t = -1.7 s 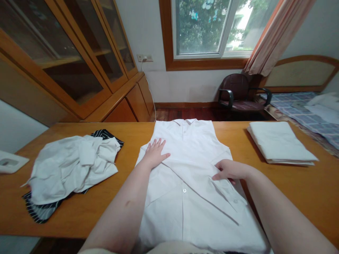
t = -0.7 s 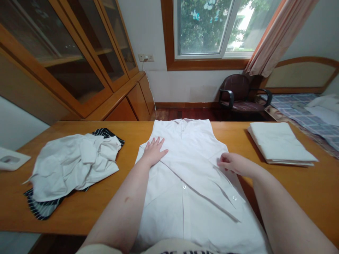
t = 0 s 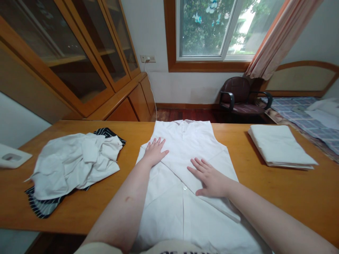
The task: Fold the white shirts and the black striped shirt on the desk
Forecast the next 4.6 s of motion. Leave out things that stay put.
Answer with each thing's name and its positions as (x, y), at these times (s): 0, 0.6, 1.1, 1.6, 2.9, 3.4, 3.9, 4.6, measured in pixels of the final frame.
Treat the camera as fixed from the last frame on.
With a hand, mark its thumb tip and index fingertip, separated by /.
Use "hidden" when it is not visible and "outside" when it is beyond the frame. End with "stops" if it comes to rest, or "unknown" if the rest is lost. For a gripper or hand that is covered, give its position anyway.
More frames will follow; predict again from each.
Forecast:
right hand: (198, 196)/(189, 168) (212, 216)/(202, 182) (201, 192)/(197, 168) (183, 175)/(184, 157) unknown

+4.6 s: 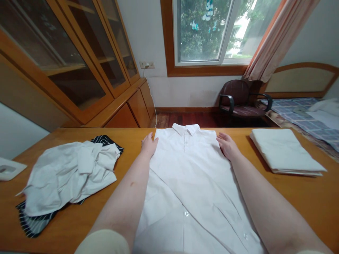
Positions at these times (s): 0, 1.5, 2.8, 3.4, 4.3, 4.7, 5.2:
white button-up shirt: (191, 189) (190, 186) (190, 188) (190, 197) (193, 184) (193, 183) (193, 186)
left hand: (156, 138)/(152, 133) (163, 137)/(158, 130) (159, 141)/(162, 134) (167, 159)/(168, 148) (169, 142)/(171, 141) (159, 137)/(160, 134) (156, 143)/(158, 144)
right hand: (217, 138)/(218, 133) (211, 139)/(212, 131) (216, 131)/(218, 133) (208, 164)/(205, 154) (209, 141)/(206, 142) (223, 135)/(219, 136) (225, 136)/(223, 139)

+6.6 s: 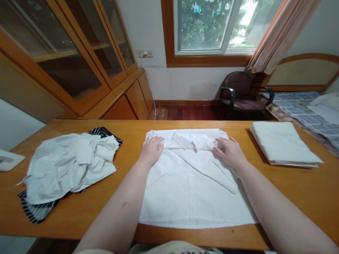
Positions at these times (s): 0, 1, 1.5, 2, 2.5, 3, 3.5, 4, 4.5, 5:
left hand: (162, 145)/(164, 140) (160, 146)/(164, 144) (173, 151)/(173, 143) (171, 149)/(175, 142) (168, 151)/(174, 149) (168, 161)/(170, 167) (180, 169)/(187, 156) (180, 173)/(182, 170) (157, 141)/(154, 137) (150, 141)/(150, 144)
right hand: (214, 148)/(214, 141) (213, 151)/(208, 146) (208, 155)/(206, 145) (210, 157)/(204, 144) (214, 155)/(207, 148) (213, 159)/(216, 167) (207, 169)/(199, 157) (208, 167)/(205, 167) (222, 144)/(223, 145) (227, 142)/(227, 146)

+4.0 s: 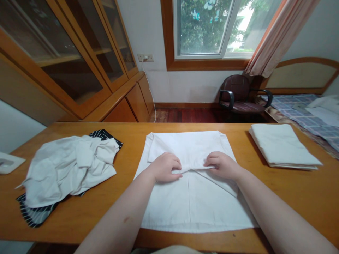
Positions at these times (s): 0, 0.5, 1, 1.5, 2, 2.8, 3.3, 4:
left hand: (181, 175)/(182, 172) (157, 143)/(155, 139) (150, 143)/(150, 146) (150, 144)/(150, 146) (151, 147)/(149, 151) (171, 156)/(170, 145) (167, 151)/(163, 141) unknown
right hand: (209, 169)/(205, 169) (222, 146)/(223, 147) (227, 144)/(227, 148) (223, 147)/(226, 153) (223, 148)/(225, 153) (220, 148)/(226, 152) (220, 145)/(223, 147) (189, 144)/(193, 134)

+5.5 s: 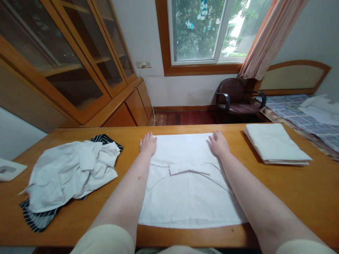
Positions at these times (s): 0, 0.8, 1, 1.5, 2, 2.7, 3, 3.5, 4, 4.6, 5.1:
white button-up shirt: (189, 179) (189, 173) (189, 173) (188, 171) (189, 175) (189, 157) (191, 163) (191, 173) (190, 167) (189, 162) (188, 164)
left hand: (155, 137)/(151, 133) (155, 136)/(153, 134) (155, 136)/(153, 135) (153, 135)/(152, 134) (167, 162)/(167, 150) (157, 138)/(159, 135) (148, 143)/(151, 141) (146, 180)/(150, 174) (149, 158)/(150, 161) (153, 154)/(150, 160) (147, 159)/(149, 160)
right hand: (211, 137)/(215, 132) (215, 130)/(219, 131) (212, 132)/(216, 132) (213, 138)/(213, 136) (208, 159)/(205, 152) (219, 137)/(216, 138) (230, 143)/(226, 141) (239, 168)/(232, 161) (228, 151)/(229, 154) (225, 155)/(229, 150) (231, 160)/(230, 151)

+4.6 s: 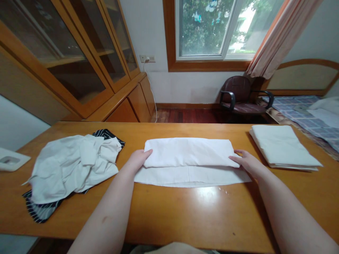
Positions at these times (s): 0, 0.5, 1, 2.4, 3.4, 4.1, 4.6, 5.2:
left hand: (154, 152)/(152, 157) (149, 157)/(150, 157) (150, 160)/(150, 163) (144, 180)/(148, 172) (146, 150)/(148, 144) (146, 150)/(144, 153) (144, 149)/(141, 146) (183, 156)/(185, 146)
right hand: (229, 156)/(233, 151) (235, 161)/(234, 152) (231, 166)/(239, 174) (240, 183)/(243, 181) (234, 153)/(230, 146) (231, 156)/(236, 163) (234, 156)/(238, 161) (186, 159)/(185, 147)

